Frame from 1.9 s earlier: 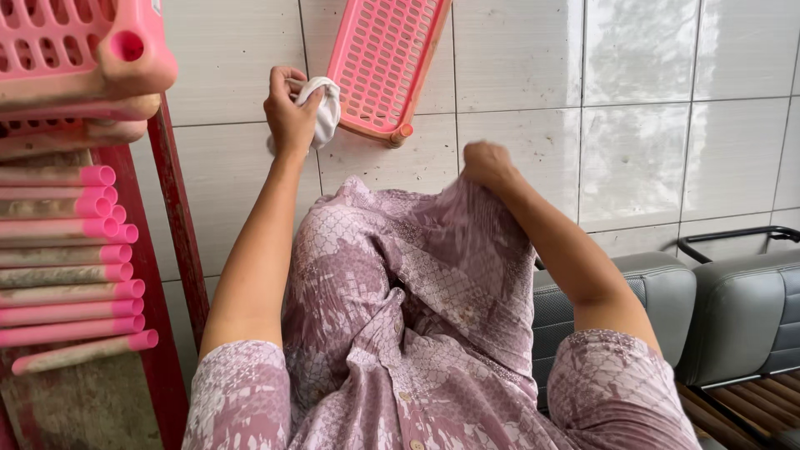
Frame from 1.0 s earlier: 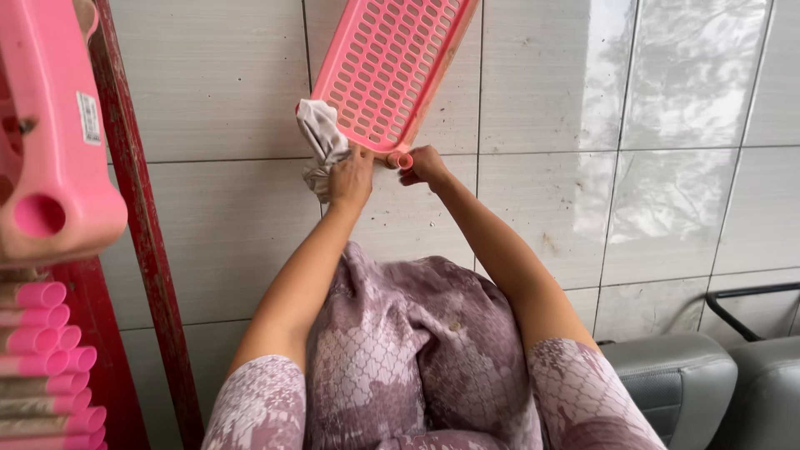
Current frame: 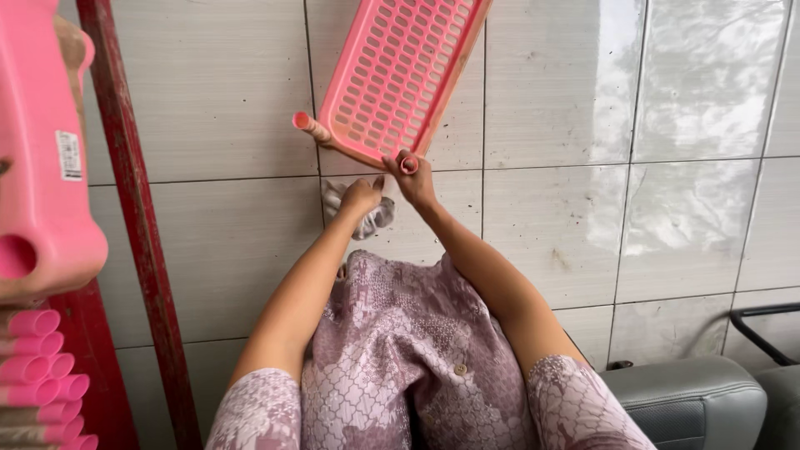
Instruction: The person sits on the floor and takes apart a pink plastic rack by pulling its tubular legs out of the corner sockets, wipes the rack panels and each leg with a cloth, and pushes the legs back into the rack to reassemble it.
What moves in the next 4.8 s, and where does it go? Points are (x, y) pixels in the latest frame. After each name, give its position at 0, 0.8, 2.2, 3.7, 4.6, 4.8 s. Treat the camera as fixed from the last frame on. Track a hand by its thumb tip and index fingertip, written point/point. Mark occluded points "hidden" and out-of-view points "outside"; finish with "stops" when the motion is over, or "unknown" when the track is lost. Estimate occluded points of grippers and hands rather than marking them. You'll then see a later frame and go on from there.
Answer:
white cloth: (362, 212) (390, 213) (390, 211) (422, 154) (459, 182) (480, 160)
pink perforated rack panel: (404, 72) (395, 76) (416, 63) (428, 27) stops
pink tubular rack leg: (408, 162) (409, 178) (404, 185) (463, 130) (591, 153) (581, 137)
left hand: (385, 172)/(370, 180) (389, 168)/(390, 172) (392, 162)/(383, 160) (419, 144)/(423, 130) (421, 113)/(453, 113) (453, 117)/(474, 121)
right hand: (383, 155)/(398, 168) (386, 166)/(394, 176) (383, 183)/(397, 188) (471, 138)/(450, 134) (546, 137)/(550, 123) (529, 131)/(527, 114)

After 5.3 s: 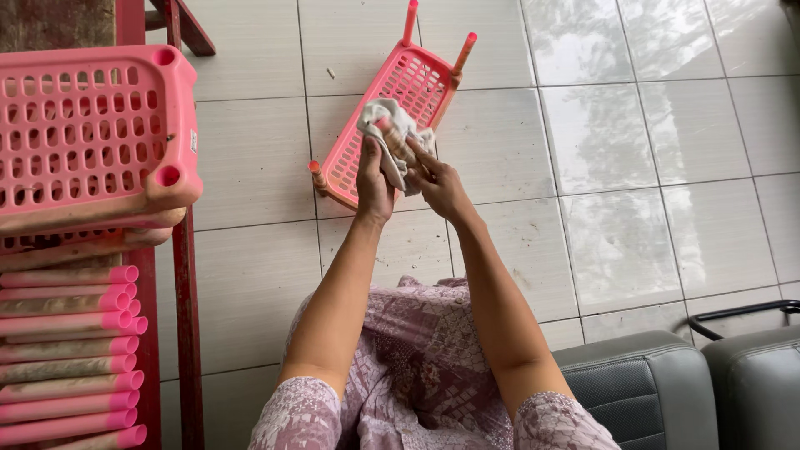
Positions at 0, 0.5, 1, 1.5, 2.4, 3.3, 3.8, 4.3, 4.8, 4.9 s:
white cloth: (394, 140) (386, 153) (387, 140) (431, 188) (385, 196) (240, 227) (251, 204) (296, 179) (288, 189) (291, 190)
pink perforated rack panel: (394, 115) (394, 115) (394, 115) (394, 115) (394, 115) (394, 115) (394, 115) (394, 115) (400, 129) (401, 134)
pink tubular rack leg: (405, 150) (422, 186) (440, 142) (457, 124) (408, 193) (143, 280) (91, 273) stops
pink tubular rack leg: (318, 176) (318, 176) (318, 176) (318, 176) (318, 176) (318, 176) (318, 176) (327, 177) (337, 177) (345, 182)
left hand: (373, 140)/(382, 124) (338, 131)/(366, 124) (388, 148)/(385, 119) (431, 176)/(423, 162) (365, 143)/(364, 152) (193, 219)/(205, 212) (235, 229)/(224, 236) (263, 168)/(268, 177) (247, 178)/(238, 171) (240, 178)/(237, 179)
right hand: (416, 172)/(412, 149) (432, 181)/(426, 189) (433, 148)/(420, 149) (454, 134)/(438, 134) (399, 191)/(394, 172) (170, 290)/(146, 271) (226, 232)/(206, 224) (357, 175)/(354, 159) (331, 189)/(328, 172) (337, 192)/(337, 176)

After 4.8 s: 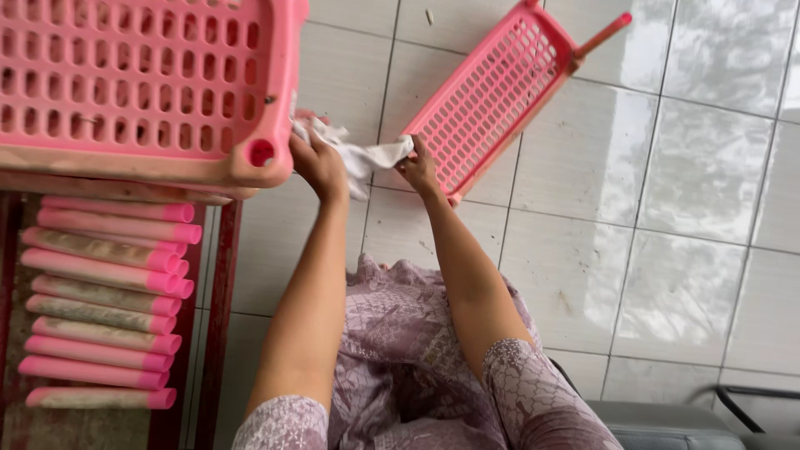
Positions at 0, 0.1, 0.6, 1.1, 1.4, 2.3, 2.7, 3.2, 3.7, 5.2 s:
white cloth: (356, 155) (355, 153) (420, 208) (411, 157) (384, 233) (428, 238) (415, 232) (442, 216) (439, 219) hidden
pink perforated rack panel: (488, 103) (487, 109) (504, 122) (502, 132) (498, 133) (491, 140) (499, 140) (505, 111) (461, 85) (475, 89)
pink tubular rack leg: (408, 148) (415, 156) (428, 179) (442, 201) (441, 200) (439, 201) (449, 201) (487, 171) (484, 157) (488, 168)
left hand: (313, 133)/(304, 120) (302, 127)/(297, 126) (414, 167)/(417, 182) (408, 154)/(403, 150) (420, 216)/(404, 198) (430, 199)/(422, 181) (431, 193)/(429, 184) (454, 179)/(449, 162) (449, 170)/(435, 164) (453, 165)/(435, 152)
right hand: (396, 159)/(398, 138) (402, 163)/(406, 144) (455, 183)/(446, 195) (482, 142)/(482, 142) (435, 195)/(438, 190) (418, 198)/(425, 200) (433, 201)/(444, 196) (465, 160)/(465, 177) (461, 151)/(462, 172) (467, 159)/(464, 176)

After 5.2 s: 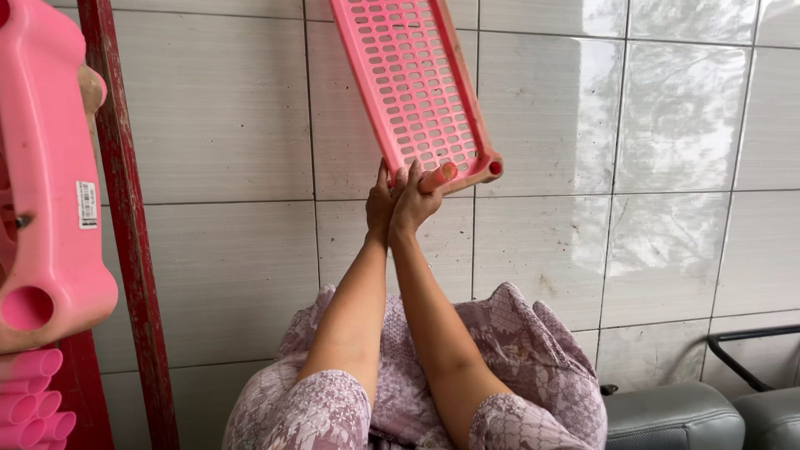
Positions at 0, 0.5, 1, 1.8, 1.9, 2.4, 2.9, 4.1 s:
white cloth: hidden (385, 234) (409, 177) (421, 257) (422, 257) (410, 254) (410, 184) (367, 180)
pink perforated rack panel: (410, 81) (415, 92) (410, 125) stops
pink tubular rack leg: (432, 180) (468, 134) (469, 133) (479, 165) (489, 160) (478, 164) (412, 177) (409, 205)
left hand: (401, 171)/(381, 155) (405, 188)/(389, 178) (382, 150)/(399, 155) (456, 252)/(447, 241) (458, 246)/(446, 246) (428, 236)/(430, 221) (419, 197)/(408, 176) (322, 148)/(341, 138)
right hand: (414, 164)/(413, 184) (457, 123)/(451, 136) (468, 117)/(440, 134) (463, 155)/(453, 186) (468, 151)/(458, 182) (481, 142)/(458, 157) (409, 211)/(417, 186) (403, 242)/(409, 203)

